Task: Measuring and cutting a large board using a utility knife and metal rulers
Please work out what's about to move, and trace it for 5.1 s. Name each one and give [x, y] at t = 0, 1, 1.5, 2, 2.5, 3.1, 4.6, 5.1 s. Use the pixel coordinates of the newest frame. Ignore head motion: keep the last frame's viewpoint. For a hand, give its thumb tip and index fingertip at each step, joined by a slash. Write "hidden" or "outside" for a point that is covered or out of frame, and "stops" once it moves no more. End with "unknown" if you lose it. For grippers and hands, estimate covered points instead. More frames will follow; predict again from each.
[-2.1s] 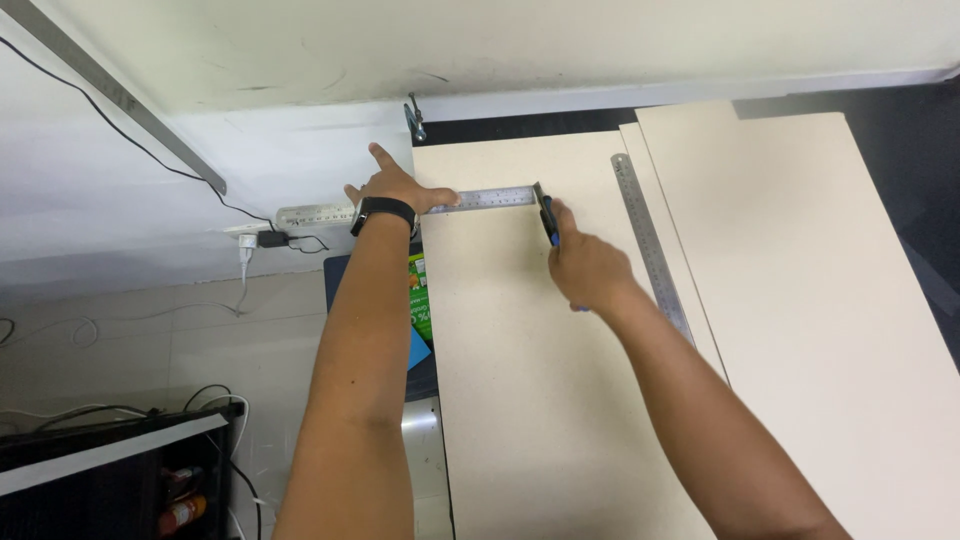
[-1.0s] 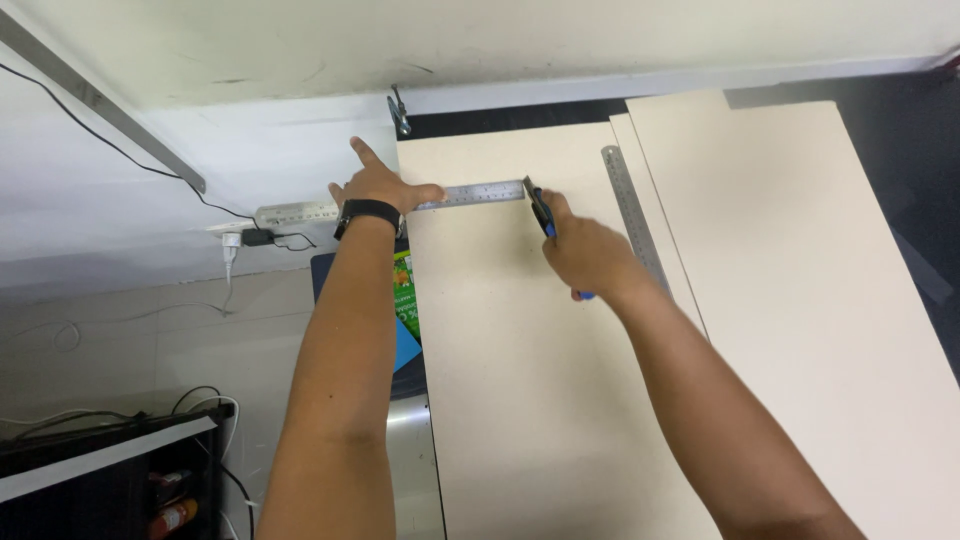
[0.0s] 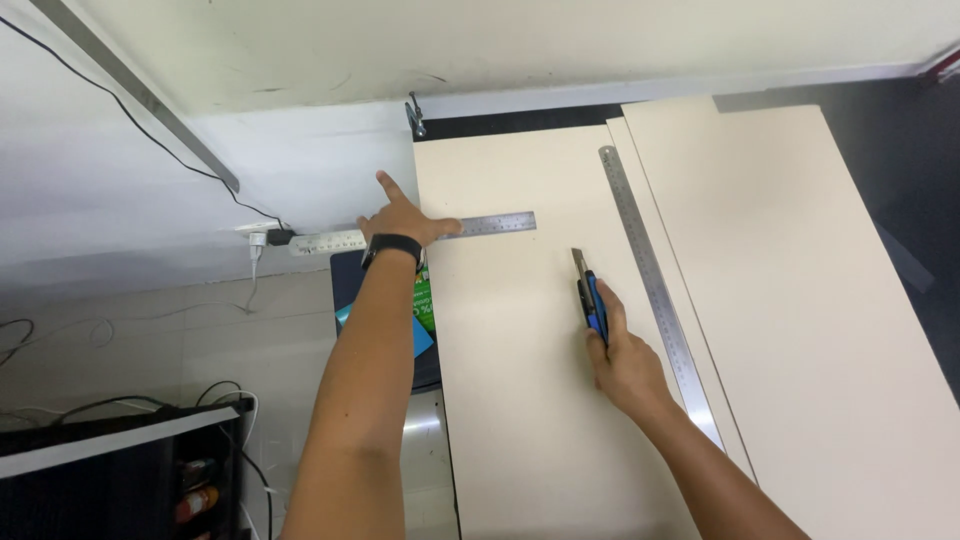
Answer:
blue utility knife: [594, 303] [571, 325] [577, 340] [627, 399] [613, 436] [602, 447] hidden outside
short metal ruler with clip stop: [414, 234] [425, 296] [421, 293] [422, 319] [434, 395] [440, 407] [446, 492] [439, 492]
left hand: [469, 224]/[381, 175] [471, 290]/[384, 238] [466, 283]/[378, 235] [467, 309]/[380, 256] [489, 391]/[391, 329] [495, 402]/[394, 340] [499, 486]/[393, 414] [492, 493]/[385, 420]
right hand: [593, 338]/[596, 288] [579, 359]/[573, 312] [583, 369]/[573, 324] [622, 436]/[633, 380] [618, 475]/[623, 415] [609, 487]/[606, 424] [942, 431]/outside [940, 435]/outside

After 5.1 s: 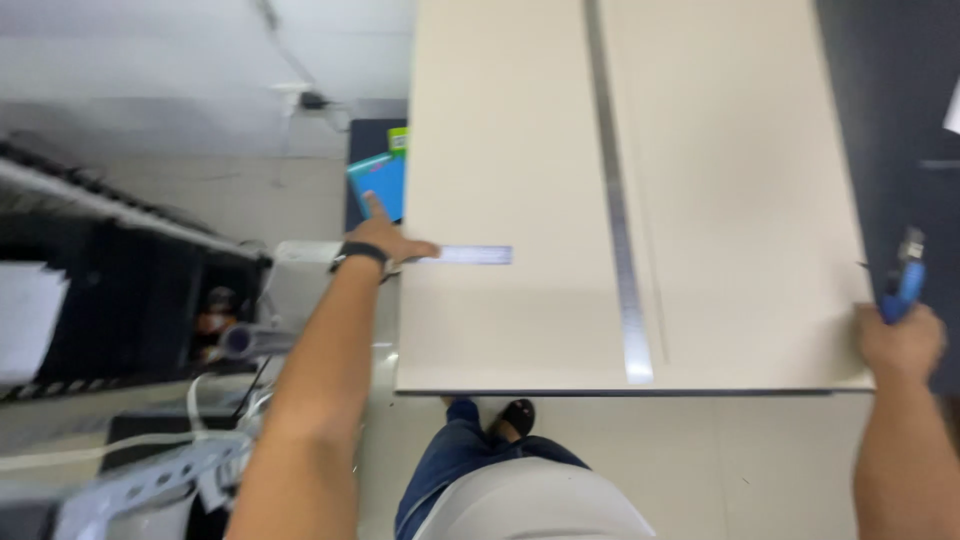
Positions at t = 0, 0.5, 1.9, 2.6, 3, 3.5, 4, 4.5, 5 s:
blue utility knife: [905, 282] [885, 290] [532, 291] [520, 287] [520, 302] [544, 319] [547, 323] [524, 389] [523, 386]
short metal ruler with clip stop: [396, 253] [401, 253] [385, 255] [378, 254] [375, 256] [380, 267] [367, 344] stops
left hand: [437, 255]/[360, 192] [441, 254]/[364, 191] [441, 255]/[369, 197] [445, 254]/[370, 198] [447, 254]/[368, 197] [445, 263]/[370, 203] [443, 331]/[368, 265] [441, 339]/[368, 272] [441, 340]/[369, 273]
right hand: [861, 302]/[898, 318] [860, 309]/[894, 320] [533, 321]/[545, 277] [524, 321]/[532, 284] [523, 337]/[532, 298] [532, 350]/[556, 309] [538, 352]/[562, 310] [516, 422]/[534, 374] [519, 424]/[533, 377]

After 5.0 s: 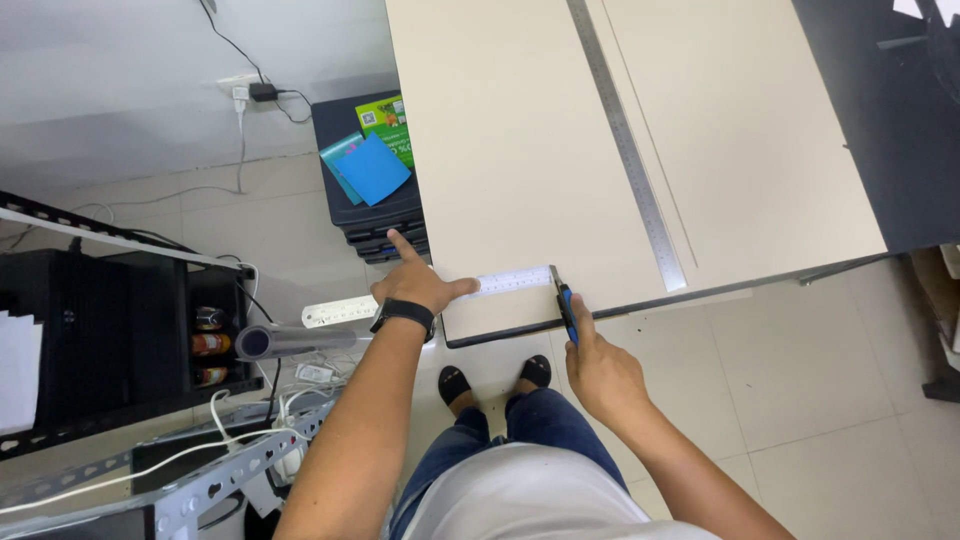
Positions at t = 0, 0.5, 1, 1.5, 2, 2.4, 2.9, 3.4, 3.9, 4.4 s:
blue utility knife: [569, 314] [571, 315] [667, 331] [624, 329] [803, 196] [752, 142] [724, 151] [775, 122] outside [675, 158]
short metal ruler with clip stop: [427, 295] [426, 293] [398, 305] [600, 243] [755, 166] [788, 102] stops
large beige board: [614, 85] [614, 85] [614, 85] [614, 85] [614, 85] [624, 102] [656, 78] [656, 78] [656, 78] [633, 85]
stack of beige board strips: [667, 66] [667, 66] [667, 66] [667, 66] [667, 66] [667, 66] [655, 93] [659, 95] [910, 69] [910, 20]
left hand: [479, 287]/[390, 237] [476, 287]/[384, 237] [443, 288]/[366, 245] [578, 246]/[576, 232] [571, 175]/[545, 143] [467, 179]/[427, 156] [685, 159]/[631, 136] [694, 136]/[637, 133] [560, 182]/[556, 156] [430, 204]/[400, 196]
right hand: [573, 349]/[575, 303] [584, 359]/[581, 315] [638, 348]/[663, 322] [589, 338]/[597, 326] [756, 213]/[779, 201] [743, 161]/[762, 151] [715, 177]/[733, 168] [752, 152]/[763, 142] outside [651, 184]/[673, 181]

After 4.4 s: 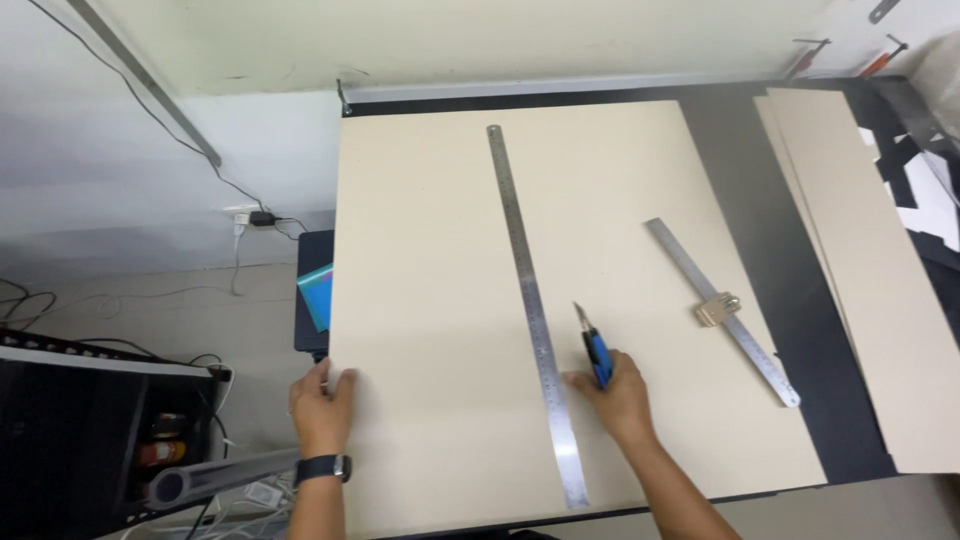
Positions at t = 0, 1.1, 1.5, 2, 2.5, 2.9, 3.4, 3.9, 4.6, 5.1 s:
blue utility knife: [595, 351] [452, 292] [461, 274] [432, 181] [429, 175] [429, 177] [431, 178] [424, 168] [425, 169] [449, 190]
long metal ruler: [531, 294] [403, 263] [411, 262] [417, 254] [417, 247] [419, 251] [418, 257] stops
left hand: [348, 375]/[325, 361] [400, 300]/[398, 249] [404, 287]/[408, 228] [414, 253]/[417, 189] [415, 248]/[415, 186] [417, 255]/[417, 193] [418, 261]/[419, 196] stops
right hand: [569, 377]/[595, 372] [421, 298]/[436, 301] [433, 279]/[448, 283] [429, 200]/[438, 167] [428, 196]/[433, 163] [430, 198]/[435, 166] [437, 190]/[438, 167] [432, 187]/[431, 166] [434, 188]/[432, 166] [442, 216]/[455, 183]

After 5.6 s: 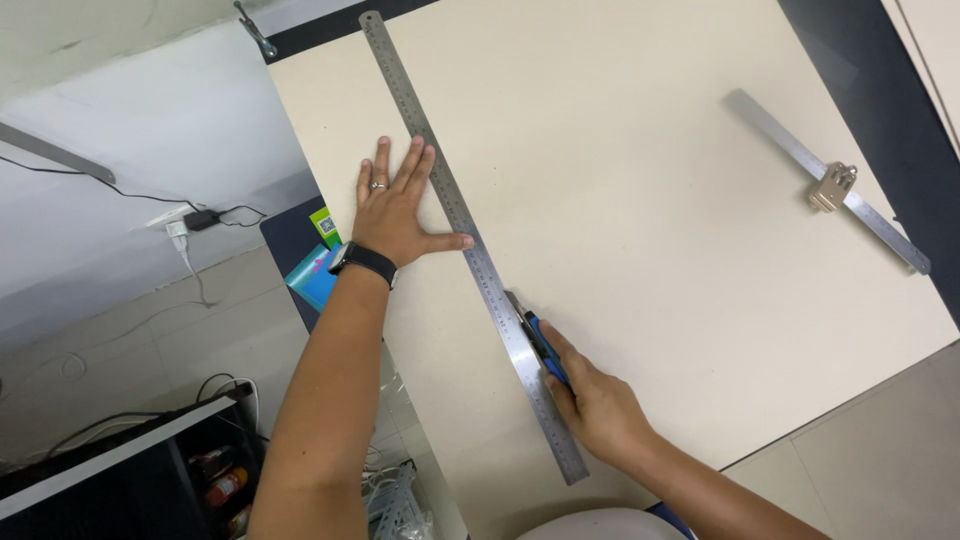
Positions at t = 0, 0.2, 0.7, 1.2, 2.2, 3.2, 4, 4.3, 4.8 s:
blue utility knife: [543, 347] [544, 345] [540, 340] [535, 335] [519, 174] [410, 86] [564, 383] [566, 286] [398, 55]
long metal ruler: [474, 247] [475, 246] [476, 247] [476, 249] [471, 242] [466, 240] [470, 243] [470, 248] [457, 237]
right hand: [554, 382]/[549, 322] [553, 380]/[550, 321] [551, 381]/[548, 322] [553, 386]/[543, 322] [523, 217]/[514, 153] [427, 122]/[414, 74] [588, 431]/[570, 363] [571, 326]/[561, 258] [415, 78]/[407, 31]

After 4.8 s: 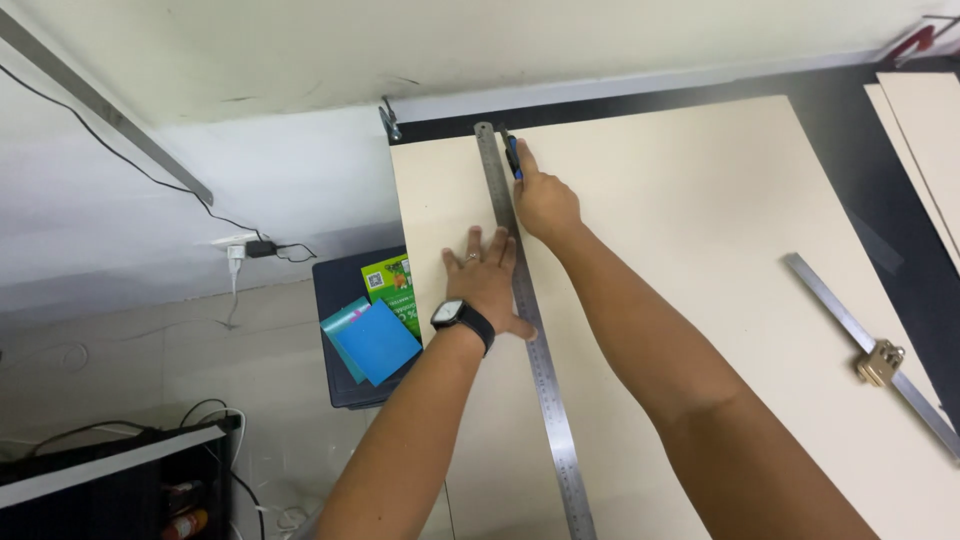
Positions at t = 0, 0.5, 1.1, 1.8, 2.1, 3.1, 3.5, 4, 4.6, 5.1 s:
blue utility knife: [513, 159] [509, 158] [551, 308] [600, 485] [626, 484] [509, 155] [532, 257] [581, 426] [623, 511] [522, 160]
right hand: [523, 180]/[524, 142] [517, 179]/[512, 146] [565, 346]/[558, 298] outside/[611, 470] [643, 520]/[625, 446] [515, 182]/[509, 143] [543, 293]/[537, 247] [600, 479]/[590, 411] outside/[624, 474] [528, 187]/[526, 143]

